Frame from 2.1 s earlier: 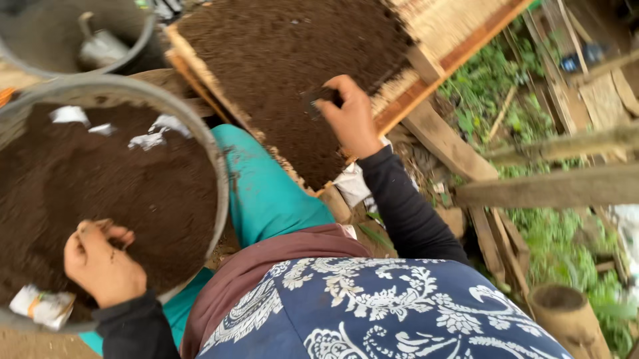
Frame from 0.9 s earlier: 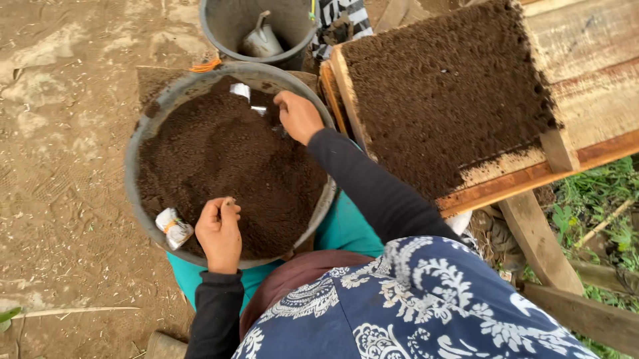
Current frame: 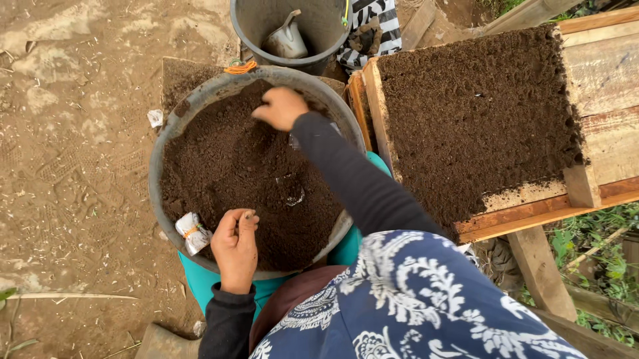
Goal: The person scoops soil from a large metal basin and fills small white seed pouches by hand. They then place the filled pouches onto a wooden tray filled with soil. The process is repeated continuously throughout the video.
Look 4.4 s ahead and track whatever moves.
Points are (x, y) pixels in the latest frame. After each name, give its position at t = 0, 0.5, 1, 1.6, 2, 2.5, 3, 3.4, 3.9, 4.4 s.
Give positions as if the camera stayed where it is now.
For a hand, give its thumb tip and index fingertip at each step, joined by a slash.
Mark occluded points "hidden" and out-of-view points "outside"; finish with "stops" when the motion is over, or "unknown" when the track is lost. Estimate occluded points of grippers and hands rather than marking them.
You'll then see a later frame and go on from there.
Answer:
small clear plastic seed pouch: (281, 170) (270, 192) (305, 206) (312, 228) (299, 228) (315, 232) (312, 252) (291, 244) (267, 244) hidden
small clear plastic seed pouch: (272, 133) (272, 183) (298, 179) (310, 202) (325, 174) (324, 154) stops
left hand: (241, 212)/(252, 213) (247, 219)/(259, 218) (295, 205)/(296, 202) (296, 232)/(302, 234) (284, 240)/(293, 240) (310, 250)/(317, 249) (300, 253)/(313, 257) (279, 254)/(283, 247) (250, 253)/(254, 247) (290, 232)/(284, 217)
right hand: (257, 111)/(263, 109) (279, 191)/(274, 183) (312, 206)/(310, 186) (317, 226)/(320, 222) (346, 204)/(343, 196) (329, 235)/(329, 238) (313, 288)/(315, 257) (297, 261)/(294, 245) (286, 203)/(284, 185) (289, 202)/(291, 175)

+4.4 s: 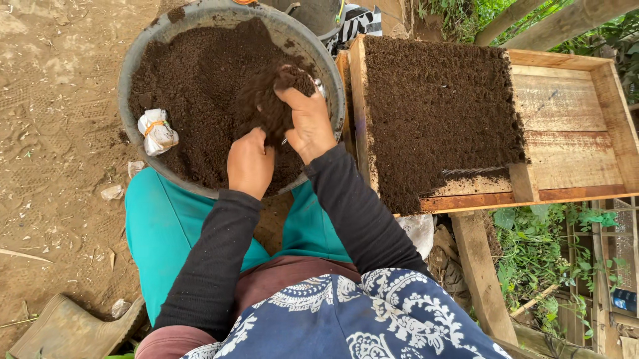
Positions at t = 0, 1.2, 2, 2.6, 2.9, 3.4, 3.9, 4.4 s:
small clear plastic seed pouch: hidden (239, 134) (253, 141) (356, 132) (474, 183) (444, 176) hidden hidden
left hand: (264, 145)/(261, 131) (211, 111)/(232, 125) (218, 125)/(244, 130) (248, 140)/(265, 126) (257, 122)/(258, 131) (241, 130)/(250, 126) (232, 131)/(245, 137) (252, 123)/(262, 126)
right hand: (275, 81)/(280, 68) (270, 105)/(267, 94) (254, 98)/(260, 82) (357, 137)/(366, 132) (474, 174)/(477, 177) (446, 166)/(448, 166) (316, 105)/(318, 105) (321, 117)/(321, 114)

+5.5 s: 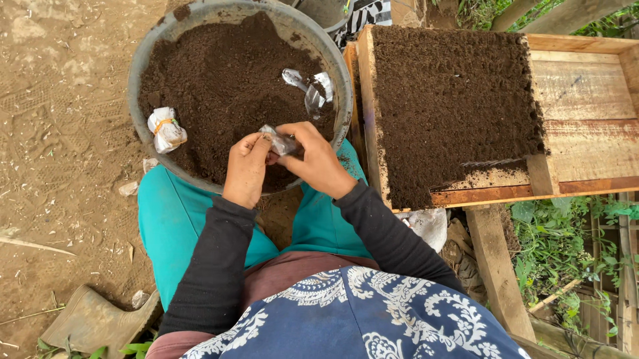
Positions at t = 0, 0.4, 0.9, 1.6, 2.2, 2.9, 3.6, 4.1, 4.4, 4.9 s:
small clear plastic seed pouch: (279, 142) (253, 133) (233, 131) (256, 134) (248, 146) (251, 146) (249, 142) (238, 146) (248, 143) (245, 132)
left hand: (269, 139)/(277, 142) (236, 129)/(244, 123) (220, 115)/(229, 110) (263, 143)/(271, 143) (222, 122)/(250, 131) (217, 129)/(239, 137) (224, 121)/(244, 128) (215, 113)/(233, 127) (213, 127)/(235, 128) (217, 101)/(226, 121)
right hand: (279, 155)/(276, 131) (274, 95)/(279, 85) (252, 105)/(254, 100) (276, 112)/(270, 94) (277, 156)/(273, 137) (265, 89)/(280, 74) (275, 137)/(254, 134) (249, 149)/(244, 130) (260, 88)/(262, 75) (253, 134)/(249, 127)

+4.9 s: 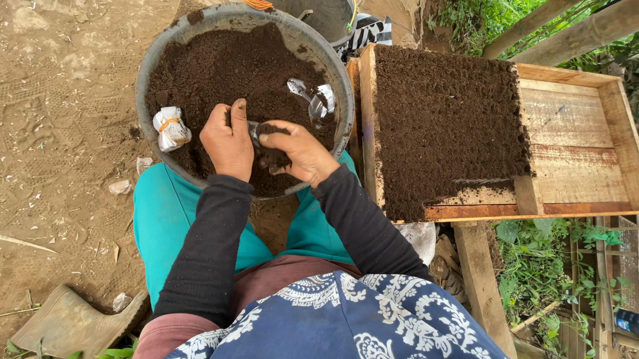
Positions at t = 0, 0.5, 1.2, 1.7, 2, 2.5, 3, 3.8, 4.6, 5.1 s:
small clear plastic seed pouch: (255, 135) (264, 145) (353, 134) (464, 209) (440, 214) hidden hidden hidden hidden hidden
small clear plastic seed pouch: (316, 110) (316, 110) (316, 110) (316, 110) (316, 110) (316, 110) (302, 123) (279, 144) (266, 135) (259, 139)
left hand: (231, 103)/(237, 123) (234, 122)/(253, 128) (250, 113)/(271, 127) (273, 121)/(265, 133) (259, 126)/(259, 134) (254, 126)/(260, 131) (244, 129)/(253, 135) (282, 143)/(285, 150) (256, 124)/(265, 118) (245, 121)/(255, 118)
right hand: (264, 137)/(259, 130) (278, 91)/(284, 81) (345, 145)/(357, 133) (464, 210)/(469, 212) (440, 215)/(433, 210) (437, 191)/(436, 188) (281, 148)/(289, 134) (307, 125)/(307, 120) (254, 168)/(252, 149) (256, 135)/(259, 119)

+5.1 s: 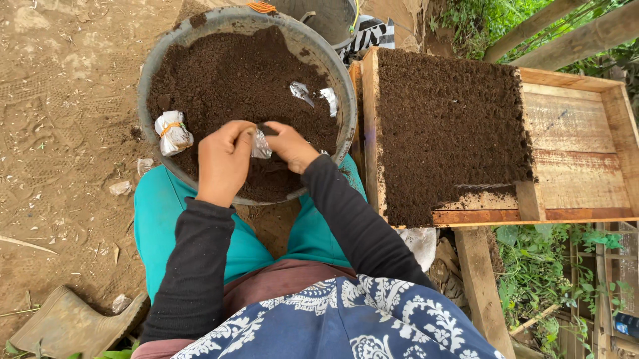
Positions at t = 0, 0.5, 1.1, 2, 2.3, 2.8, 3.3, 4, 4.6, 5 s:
small clear plastic seed pouch: (259, 144) (270, 144) (282, 144) (244, 149) (256, 147) (244, 141) (251, 146) (350, 129) (439, 212) (429, 216)
left hand: (245, 129)/(255, 125) (272, 154)/(277, 147) (278, 140)/(285, 144) (213, 121)/(238, 134) (223, 132)/(240, 143) (222, 122)/(236, 133) (223, 117)/(244, 133) (246, 117)/(268, 127) (259, 130)/(258, 145) (252, 135)/(259, 136)
right hand: (256, 140)/(259, 123) (292, 110)/(292, 96) (297, 163)/(289, 155) (259, 118)/(267, 99) (268, 96)/(274, 80) (279, 136)/(269, 128) (265, 129)/(270, 107) (358, 139)/(368, 126) (448, 217)/(451, 221) (429, 236)/(433, 225)

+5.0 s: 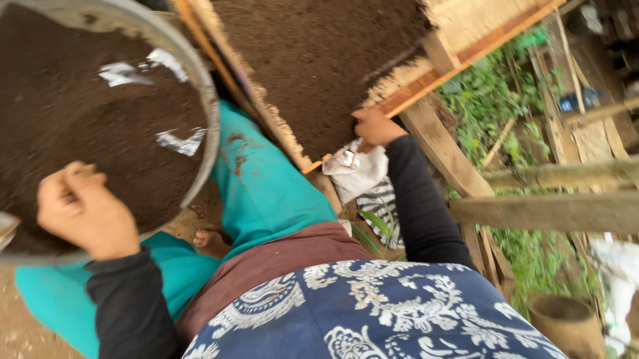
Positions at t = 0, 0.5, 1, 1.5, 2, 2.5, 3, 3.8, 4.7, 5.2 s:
small clear plastic seed pouch: (182, 141) (176, 138) (101, 130) (107, 164) (142, 166) (70, 183) (95, 177) (128, 169) (115, 171) (104, 160)
left hand: (71, 174)/(85, 168) (36, 186)/(65, 186) (29, 180)/(45, 176) (92, 172)/(112, 173) (108, 172)/(108, 164) outside (125, 171)/(125, 160) (60, 155)/(76, 151) (38, 186)/(72, 169) outside/(65, 155)
right hand: (363, 145)/(361, 132) (175, 131)/(189, 136) (81, 127)/(81, 123) (100, 182)/(96, 173) (134, 169)/(129, 166) (99, 167)/(89, 146) (64, 119)/(55, 89) (116, 180)/(96, 179) outside (79, 185)/(74, 164)

